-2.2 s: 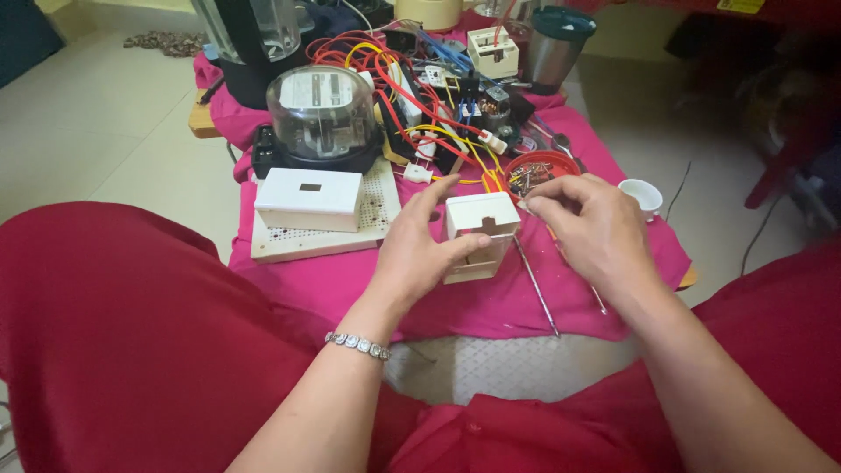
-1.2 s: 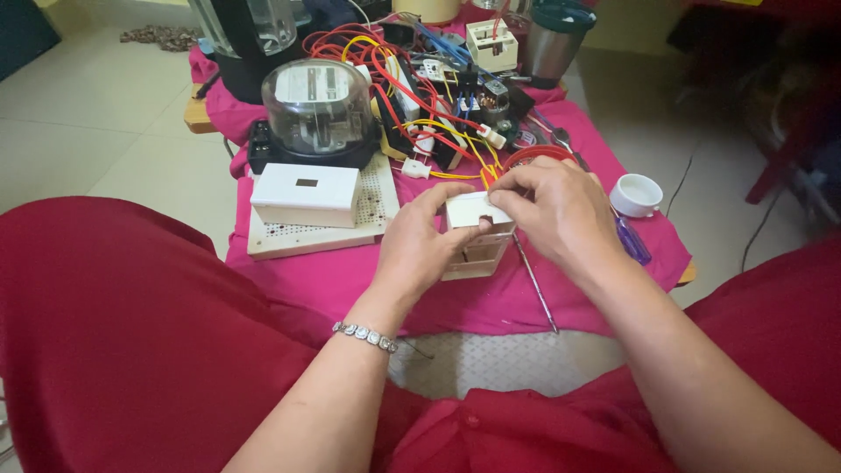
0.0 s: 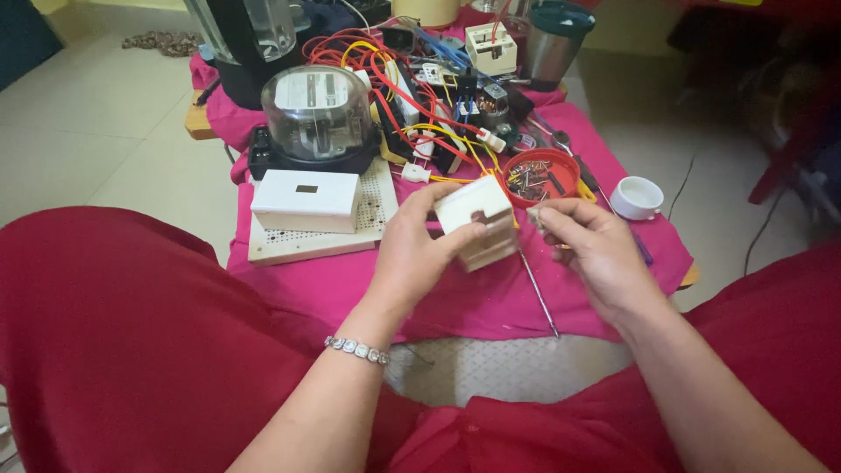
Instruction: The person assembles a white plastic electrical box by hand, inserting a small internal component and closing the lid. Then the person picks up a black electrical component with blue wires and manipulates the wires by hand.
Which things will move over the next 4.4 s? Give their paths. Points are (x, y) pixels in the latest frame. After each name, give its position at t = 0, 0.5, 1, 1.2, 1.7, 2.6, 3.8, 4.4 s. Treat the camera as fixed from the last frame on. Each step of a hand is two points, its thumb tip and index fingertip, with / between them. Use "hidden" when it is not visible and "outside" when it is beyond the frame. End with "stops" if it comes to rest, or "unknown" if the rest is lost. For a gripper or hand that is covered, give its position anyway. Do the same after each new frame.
white plastic electrical box: (478, 223) (464, 236) (469, 240) (467, 241) (467, 236) (457, 243) (465, 234) (468, 237)
small grayish cleaning wad: (535, 215) (510, 220) (500, 203) (503, 208) (486, 211) (454, 216) hidden hidden
left hand: (487, 232)/(459, 186) (446, 262)/(427, 223) (451, 284)/(443, 208) (466, 296)/(437, 212) (456, 271)/(442, 237) (459, 274)/(440, 240) stops
right hand: (540, 213)/(537, 206) (516, 224)/(516, 215) (508, 207)/(507, 197) (507, 212)/(506, 206) (447, 249)/(445, 247) (462, 217)/(462, 214) (450, 256)/(450, 253) (483, 243)/(481, 237)

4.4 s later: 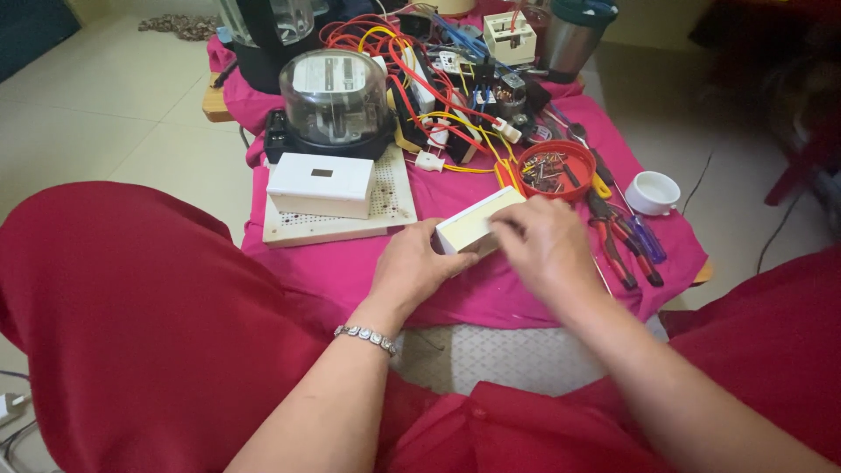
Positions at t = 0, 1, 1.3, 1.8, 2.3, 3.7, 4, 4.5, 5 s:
white plastic electrical box: (481, 223) (476, 220) (485, 223) (466, 221) (462, 207) (484, 238) (490, 236) (481, 242) (484, 239)
small grayish cleaning wad: hidden hidden (525, 195) (478, 214) (494, 189) hidden hidden (457, 195) (467, 192)
left hand: (468, 263)/(448, 230) (471, 264)/(449, 231) (474, 259)/(452, 224) (479, 245)/(453, 198) (489, 219)/(468, 175) (491, 234)/(473, 193) (500, 237)/(476, 192) (493, 232)/(472, 202) (500, 234)/(471, 197)
right hand: (496, 230)/(495, 224) (479, 229)/(481, 225) (532, 200)/(530, 195) (485, 223)/(484, 211) (504, 198)/(499, 183) (490, 213)/(490, 210) (503, 199)/(503, 195) (464, 196)/(466, 195) (480, 195)/(481, 191)

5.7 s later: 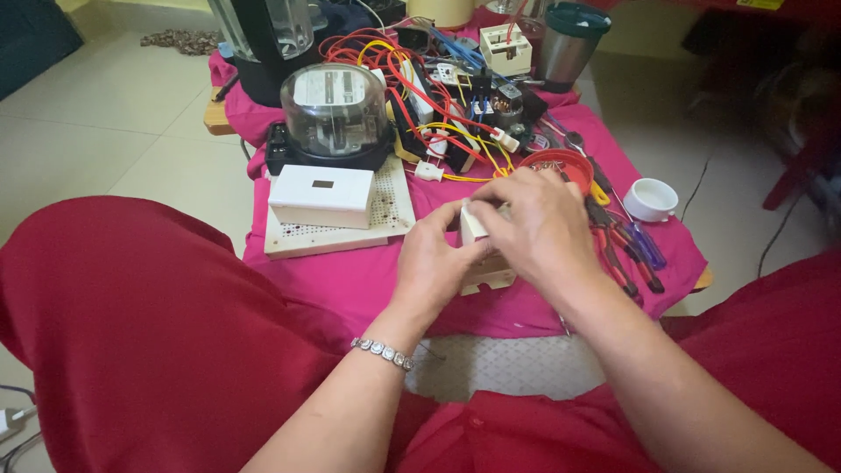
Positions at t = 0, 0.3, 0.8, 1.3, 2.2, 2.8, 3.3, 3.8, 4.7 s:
white plastic electrical box: (484, 250) (492, 246) (484, 255) (501, 245) (492, 241) (492, 232) (480, 228) (459, 226) (487, 249)
small grayish cleaning wad: (467, 204) (497, 200) (461, 226) (532, 211) (525, 213) (545, 204) (464, 289) (451, 281) (526, 227)
left hand: (500, 245)/(472, 208) (500, 247)/(474, 208) (495, 247)/(485, 204) (511, 272)/(488, 203) (498, 256)/(477, 199) (498, 245)/(467, 188) (472, 257)/(453, 199) (453, 249)/(417, 207) (476, 277)/(453, 235)
right hand: (477, 205)/(478, 201) (507, 201)/(509, 199) (471, 228)/(471, 221) (536, 215)/(540, 213) (533, 218)/(534, 212) (556, 211)/(553, 205) (519, 227)/(516, 220) (463, 293)/(459, 277) (529, 233)/(532, 227)

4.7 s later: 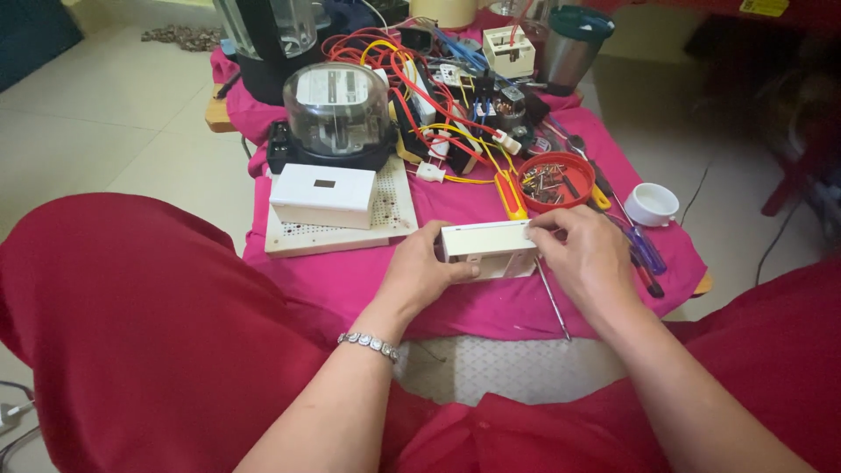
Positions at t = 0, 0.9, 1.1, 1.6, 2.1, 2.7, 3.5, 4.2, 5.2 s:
small grayish cleaning wad: (528, 229) hidden hidden (531, 226) hidden hidden (543, 237) (487, 227) (457, 225)
left hand: (478, 278)/(455, 235) (473, 278)/(455, 240) (475, 279)/(457, 240) (474, 278)/(456, 240) (476, 278)/(455, 239) (473, 277)/(455, 239) (479, 270)/(455, 237) (479, 300)/(438, 220) (467, 282)/(439, 225)
right hand: (531, 234)/(534, 229) (531, 221)/(532, 217) (487, 229)/(484, 225) (535, 230)/(535, 224) (502, 242)/(501, 235) (540, 248)/(540, 240) (552, 243)/(546, 233) (494, 236)/(490, 222) (464, 228)/(465, 226)

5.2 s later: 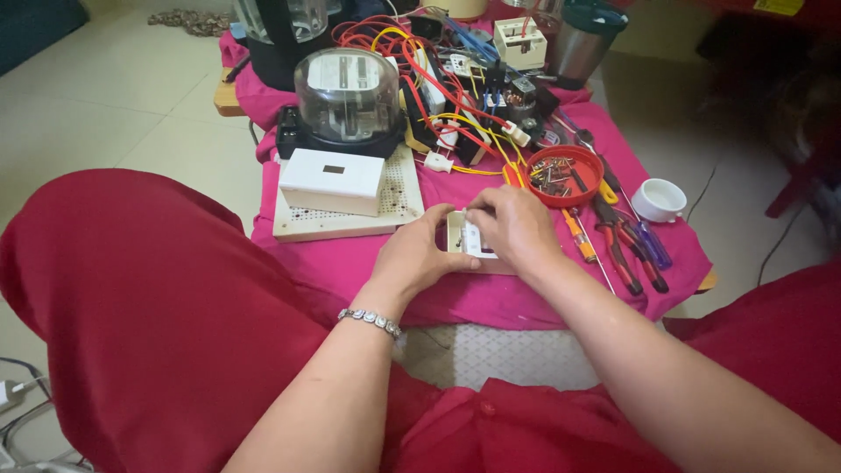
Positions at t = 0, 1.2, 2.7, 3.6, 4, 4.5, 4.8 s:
small grayish cleaning wad: (465, 213) hidden hidden (499, 246) (510, 242) (506, 228) (510, 250)
left hand: (474, 268)/(448, 212) (478, 268)/(449, 212) (473, 270)/(450, 211) (471, 271)/(448, 211) (489, 257)/(460, 206) stops
right hand: (472, 216)/(473, 215) (477, 239)/(476, 238) (475, 254)/(474, 255) (508, 250)/(507, 249) (518, 248)/(516, 240) (512, 230)/(513, 227) (518, 252)/(519, 250)

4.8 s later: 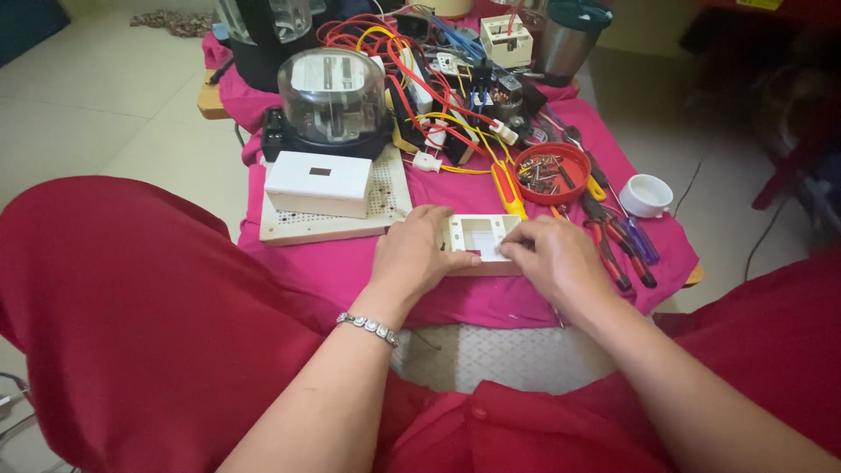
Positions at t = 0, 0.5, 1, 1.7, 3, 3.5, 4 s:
white plastic electrical box: (485, 244) (481, 240) (482, 240) (474, 241) (461, 243) (459, 244) (471, 231)
small grayish cleaning wad: (499, 250) (496, 249) (500, 212) (491, 208) hidden hidden hidden
left hand: (475, 263)/(450, 214) (476, 259)/(446, 213) (471, 258)/(426, 208) (469, 259)/(424, 214) (460, 253)/(417, 204) (464, 261)/(417, 202) (455, 266)/(421, 203)
right hand: (507, 252)/(508, 250) (507, 253)/(505, 251) (504, 214)/(507, 210) (500, 209)/(501, 208) (429, 212)/(427, 211) (430, 214)/(427, 213) (433, 247)/(431, 248)

